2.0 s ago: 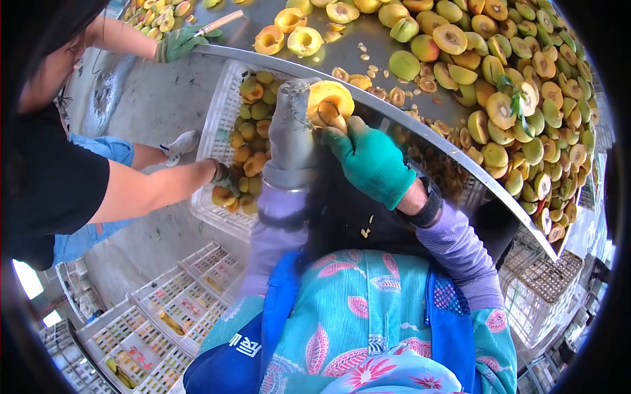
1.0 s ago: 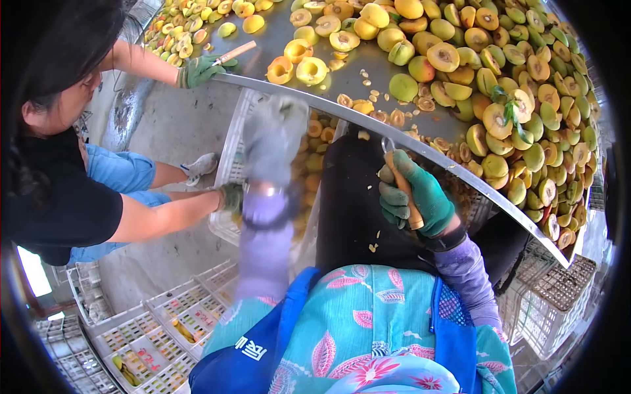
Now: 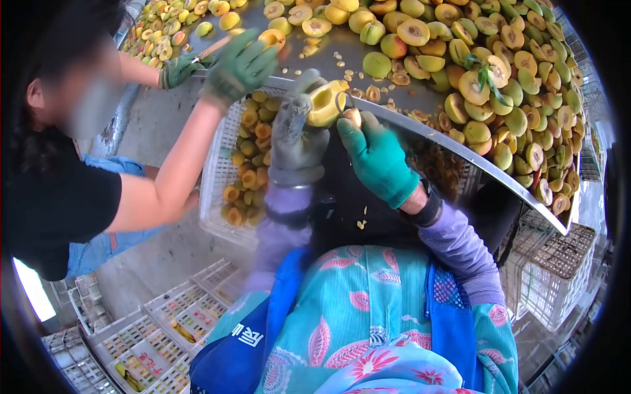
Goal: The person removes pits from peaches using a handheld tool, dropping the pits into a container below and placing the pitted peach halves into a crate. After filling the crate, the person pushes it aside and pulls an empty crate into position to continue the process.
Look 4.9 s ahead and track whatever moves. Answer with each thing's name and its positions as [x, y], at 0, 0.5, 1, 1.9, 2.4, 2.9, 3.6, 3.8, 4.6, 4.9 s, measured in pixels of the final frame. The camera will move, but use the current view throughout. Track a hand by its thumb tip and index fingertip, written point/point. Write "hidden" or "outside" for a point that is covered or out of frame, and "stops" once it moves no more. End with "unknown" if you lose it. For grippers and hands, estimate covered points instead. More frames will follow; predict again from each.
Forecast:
wooden-handled pitting tool: [352, 119] [339, 137] [351, 188] [373, 107] [350, 124] [373, 99] [272, 149] [312, 157] [428, 133] [394, 112]
greenish-yellow peach half: [326, 102] [333, 117] [331, 142] hidden hidden hidden hidden hidden hidden hidden
orange-yellow peach half: [272, 39] [272, 39] [272, 39] [327, 77] [288, 110] [243, 132] [264, 134] [257, 138] hidden hidden
orange-yellow peach half: hidden hidden hidden [245, 61] [245, 61] [245, 61] [245, 61] [245, 61] [269, 62] [274, 53]
left hand: [310, 107]/[314, 79] [307, 103]/[327, 90] [305, 114]/[334, 116] [311, 89]/[317, 63] [267, 120]/[277, 90] [218, 137]/[234, 113] [240, 132]/[257, 111] [228, 134]/[252, 111] [265, 58]/[256, 51] [275, 55]/[268, 42]
right hand: [340, 127]/[349, 129] [330, 145]/[344, 148] [334, 157]/[338, 192] [363, 74]/[354, 96] [330, 97]/[327, 104] [357, 81]/[358, 91] [267, 159]/[271, 149] [287, 153]/[292, 156] [423, 109]/[417, 117] [382, 116]/[385, 116]

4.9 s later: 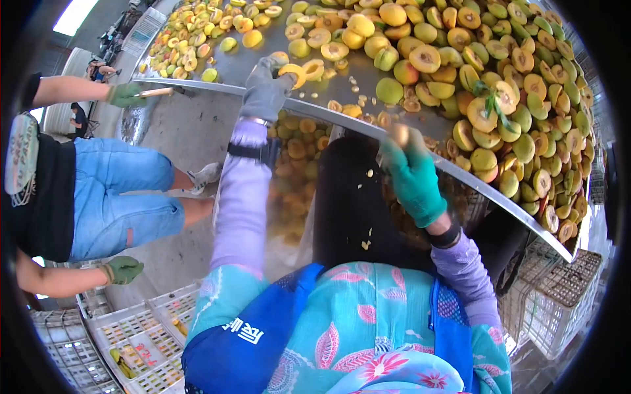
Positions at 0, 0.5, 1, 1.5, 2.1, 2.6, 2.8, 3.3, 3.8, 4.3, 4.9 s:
wooden-handled pitting tool: [398, 140] [347, 165] [341, 180] [369, 209] [399, 186] [344, 133] [341, 134] [343, 133] [348, 128] [406, 149] [391, 158]
orange-yellow peach half: [292, 76] [335, 142] [342, 157] [347, 161] hidden hidden hidden hidden hidden hidden hidden
notched yellow peach half: hidden [265, 90] [265, 90] [265, 90] [261, 74] [297, 93] [306, 103] [285, 129] [283, 164] hidden hidden
golden peach half: [281, 58] [281, 58] [281, 58] [281, 58] [281, 58] [281, 58] [281, 58] [281, 58] [281, 58] [281, 58] [321, 110]
left hand: [292, 79]/[287, 65] [311, 127]/[339, 119] [321, 135]/[348, 133] [319, 138]/[352, 138] [256, 71]/[249, 69] [306, 100]/[293, 80] [314, 112]/[300, 90] [271, 129]/[282, 119] [268, 153]/[273, 142] [283, 59]/[280, 52] [293, 91]/[316, 71]
right hand: [387, 143]/[391, 143] [340, 176]/[353, 168] [335, 191]/[349, 188] [362, 186]/[363, 218] [398, 162]/[389, 185] [338, 141]/[343, 143] [336, 146]/[346, 140] [322, 147]/[334, 139] [328, 141]/[330, 142] [389, 141]/[389, 148] [377, 157]/[377, 160]

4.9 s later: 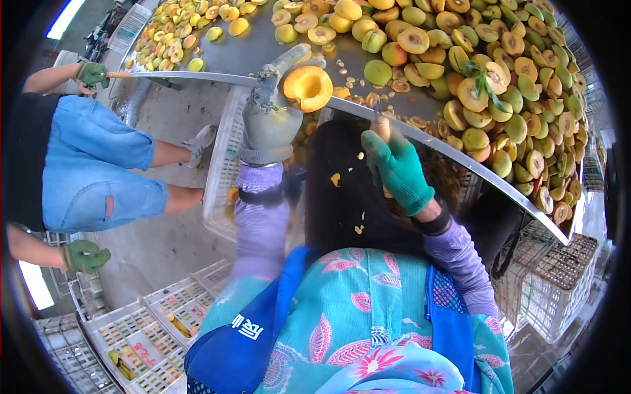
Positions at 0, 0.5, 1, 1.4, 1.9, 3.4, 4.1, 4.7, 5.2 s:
wooden-handled pitting tool: [382, 136] [364, 126] [367, 127] [367, 130] [429, 143] [464, 117] [458, 113] [458, 111] [464, 122]
golden peach half: [308, 88] [324, 111] [351, 123] hidden hidden hidden hidden hidden hidden
yellow-green peach half: hidden hidden hidden hidden hidden hidden hidden [314, 62] [322, 51]
left hand: [279, 69]/[303, 51] [325, 115]/[320, 78] [349, 129]/[355, 106] [266, 136]/[269, 127] [309, 53]/[308, 46] [258, 36]/[258, 21] [319, 11]/[323, 9] [308, 35]/[298, 29] [322, 50]/[315, 31]
right hand: [367, 134]/[367, 138] [339, 141]/[354, 127] [350, 137]/[350, 134] [347, 133]/[347, 146] [410, 138]/[408, 144] [447, 112]/[448, 113] [437, 114]/[441, 109] [440, 106]/[442, 105] [449, 133]/[451, 127]

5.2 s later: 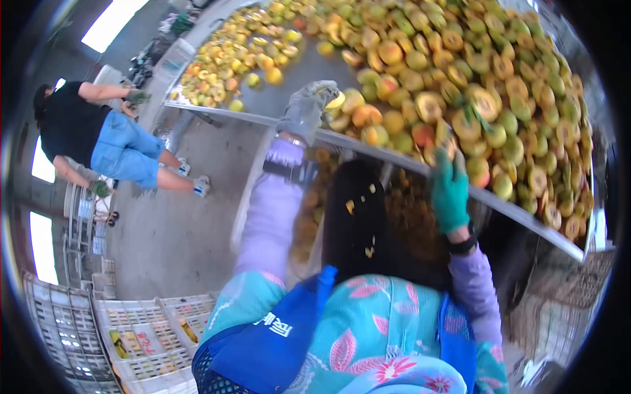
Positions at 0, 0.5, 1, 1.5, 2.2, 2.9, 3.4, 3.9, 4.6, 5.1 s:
wooden-handled pitting tool: [447, 146] [422, 210] [422, 209] [415, 209] [419, 210] [432, 230] [433, 228] [414, 194] [412, 202] [423, 220]
yellow-green peach half: [334, 99] [410, 191] [411, 196] [417, 193] [425, 187] [378, 178] hidden hidden hidden hidden
yellow-green peach half: hidden [326, 127] [326, 127] [326, 127] [326, 127] [326, 127] [311, 102] [407, 181] [416, 175] [432, 170]
left hand: [333, 98]/[329, 83] [419, 185]/[421, 177] [416, 178]/[422, 178] [419, 169]/[427, 178] [444, 167]/[441, 175] [379, 153]/[391, 160] [317, 109]/[317, 101] [401, 160]/[415, 160] [417, 151]/[425, 159] [439, 162]/[443, 162]
right hand: [434, 157]/[437, 152] [417, 221]/[426, 221] [417, 218]/[427, 220] [409, 216]/[414, 212] [417, 199]/[402, 209] [438, 204]/[429, 226] [432, 202]/[425, 216] [407, 202]/[417, 206] [410, 192]/[397, 200] [429, 186]/[415, 204]

